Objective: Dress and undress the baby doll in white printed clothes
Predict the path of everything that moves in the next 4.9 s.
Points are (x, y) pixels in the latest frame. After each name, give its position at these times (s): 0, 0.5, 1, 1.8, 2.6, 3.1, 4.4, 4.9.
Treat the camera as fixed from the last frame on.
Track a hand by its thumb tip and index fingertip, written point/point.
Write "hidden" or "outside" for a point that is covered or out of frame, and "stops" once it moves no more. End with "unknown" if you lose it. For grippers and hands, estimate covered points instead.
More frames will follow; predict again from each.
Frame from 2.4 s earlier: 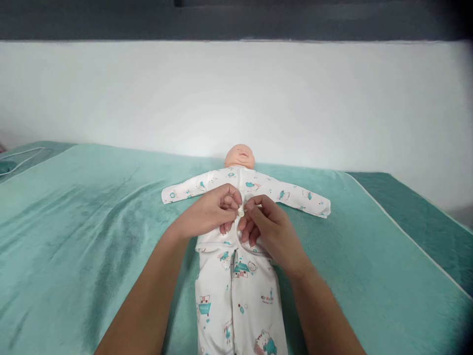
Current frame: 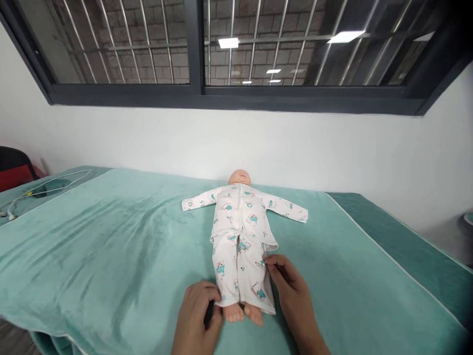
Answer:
right hand: (270, 263)/(267, 263) (270, 262)/(266, 265) (271, 263)/(267, 266) (273, 310)/(265, 293) (293, 219)/(300, 215) (299, 211)/(301, 208) (296, 300)/(293, 275) outside/(219, 298)

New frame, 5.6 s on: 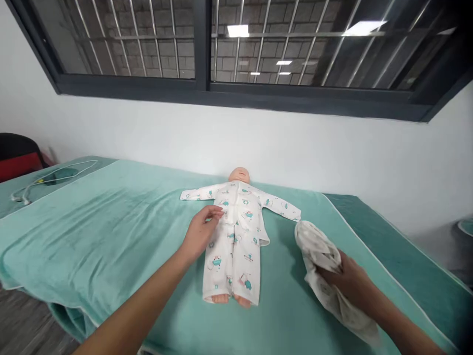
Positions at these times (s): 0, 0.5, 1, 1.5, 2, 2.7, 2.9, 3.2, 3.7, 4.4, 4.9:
cream garment with green print: (330, 276) (310, 236) stops
left hand: (221, 215)/(224, 211) (237, 184)/(242, 181) (237, 186)/(242, 184) (236, 188)/(244, 187) (235, 193)/(241, 192) (235, 195)/(240, 192) (234, 195)/(241, 192) (234, 195)/(242, 192) (234, 195)/(242, 193) (235, 196)/(242, 193) (239, 205)/(237, 207)
right hand: (325, 252)/(327, 242) (245, 190)/(246, 183) (244, 190)/(243, 181) (244, 191)/(240, 183) (249, 196)/(244, 195) (249, 197)/(241, 196) (249, 197)/(241, 197) (249, 197)/(241, 196) (244, 197)/(240, 192) (247, 193)/(245, 194) (248, 193)/(247, 192)

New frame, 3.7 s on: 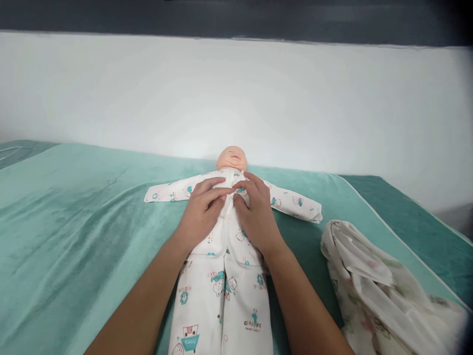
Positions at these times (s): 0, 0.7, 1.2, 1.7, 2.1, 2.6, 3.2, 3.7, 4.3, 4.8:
white printed baby shirt: (230, 211) (230, 212) (234, 215) (231, 218) (234, 221) (233, 224) (273, 214) (264, 230) (268, 228) (190, 220)
left hand: (222, 195)/(236, 190) (224, 196)/(236, 190) (230, 215)/(228, 218) (223, 217)/(230, 216) (223, 218)/(234, 209) (232, 216)/(233, 225) (226, 203)/(222, 200) (199, 187)/(198, 188) (194, 183)/(197, 174) (191, 182)/(198, 172)
right hand: (239, 196)/(233, 189) (244, 191)/(241, 192) (246, 192)/(243, 191) (230, 200)/(227, 214) (227, 201)/(231, 220) (235, 194)/(226, 208) (300, 180)/(279, 182) (255, 188)/(256, 179) (259, 179)/(254, 172) (268, 187)/(256, 180)

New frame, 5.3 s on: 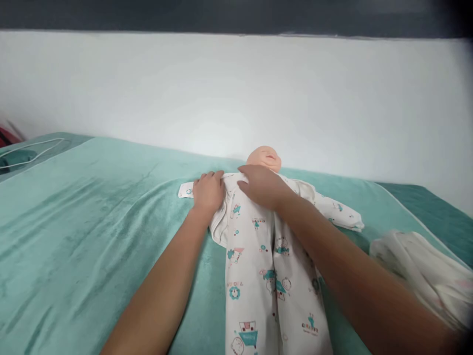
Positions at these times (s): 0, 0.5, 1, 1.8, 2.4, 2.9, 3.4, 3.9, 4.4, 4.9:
baby doll: (264, 206) (264, 206) (264, 206) (278, 206) (274, 209) (273, 208) (273, 206) (275, 209) (262, 204) (248, 202)
white printed baby shirt: (222, 214) (219, 212) (219, 212) (227, 213) (223, 217) (224, 217) (236, 234) (334, 233) (340, 241) (331, 234)
left hand: (219, 180)/(224, 173) (216, 177)/(217, 173) (219, 175)/(217, 174) (214, 177)/(218, 174) (210, 186)/(217, 174) (214, 190)/(219, 183) (228, 197)/(246, 181) (325, 199)/(317, 204) (314, 208)/(310, 202) (294, 199)/(297, 195)
right hand: (245, 180)/(241, 176) (231, 186)/(233, 175) (230, 185)/(226, 178) (243, 180)/(240, 177) (235, 186)/(231, 179) (278, 179)/(267, 177) (310, 200)/(307, 189) (319, 205)/(310, 191) (321, 201)/(316, 197) (327, 204)/(320, 200)

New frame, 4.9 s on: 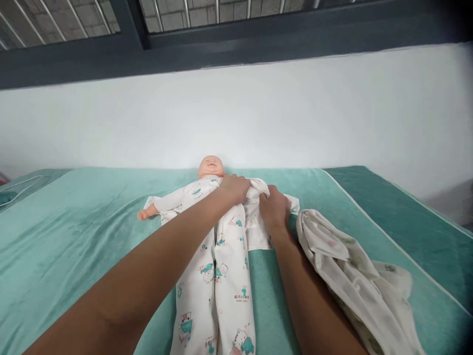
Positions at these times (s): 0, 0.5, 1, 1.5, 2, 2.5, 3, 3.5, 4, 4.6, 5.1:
baby doll: (211, 204) (213, 204) (195, 201) (197, 204) (199, 205) (194, 210) stops
white printed baby shirt: (255, 219) (257, 219) (248, 216) (249, 218) (244, 222) (234, 227) stops
white printed baby pants: (214, 270) (214, 270) (214, 270) (214, 270) (214, 270) (197, 262) (193, 277) (198, 287) (198, 289) (200, 287) (200, 269)
left hand: (240, 195)/(245, 191) (249, 196)/(252, 190) (223, 184)/(230, 176) (226, 189)/(234, 181) (237, 193)/(235, 192) (190, 191)/(189, 183) (196, 200)/(195, 203) (187, 209)/(185, 216) (171, 238)/(167, 244) (177, 243)/(176, 225) (177, 228)/(174, 225)
right hand: (266, 194)/(263, 192) (267, 193)/(264, 192) (273, 192)/(268, 186) (272, 189)/(267, 184) (247, 190)/(245, 183) (221, 198)/(217, 188) (194, 211)/(200, 195) (210, 206)/(227, 218) (220, 215)/(235, 230) (214, 238)/(227, 235) (219, 226)/(224, 224)

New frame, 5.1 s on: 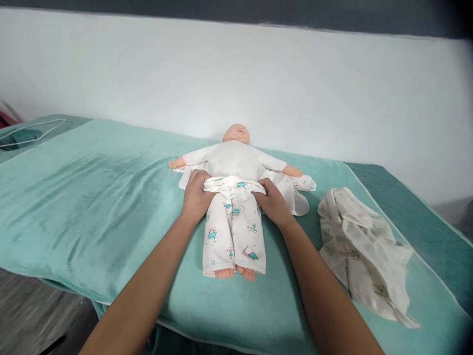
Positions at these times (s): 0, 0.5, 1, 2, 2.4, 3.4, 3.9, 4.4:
white printed baby pants: (234, 223) (232, 226) (230, 233) (232, 245) (234, 274) hidden hidden hidden
left hand: (214, 187)/(212, 184) (204, 194)/(201, 194) (211, 216)/(208, 217) (221, 269)/(219, 236) (206, 279)/(219, 258) unknown
right hand: (252, 191)/(255, 191) (250, 204)/(257, 208) (246, 226)/(258, 224) (236, 275)/(247, 250) (248, 302)/(246, 280) unknown

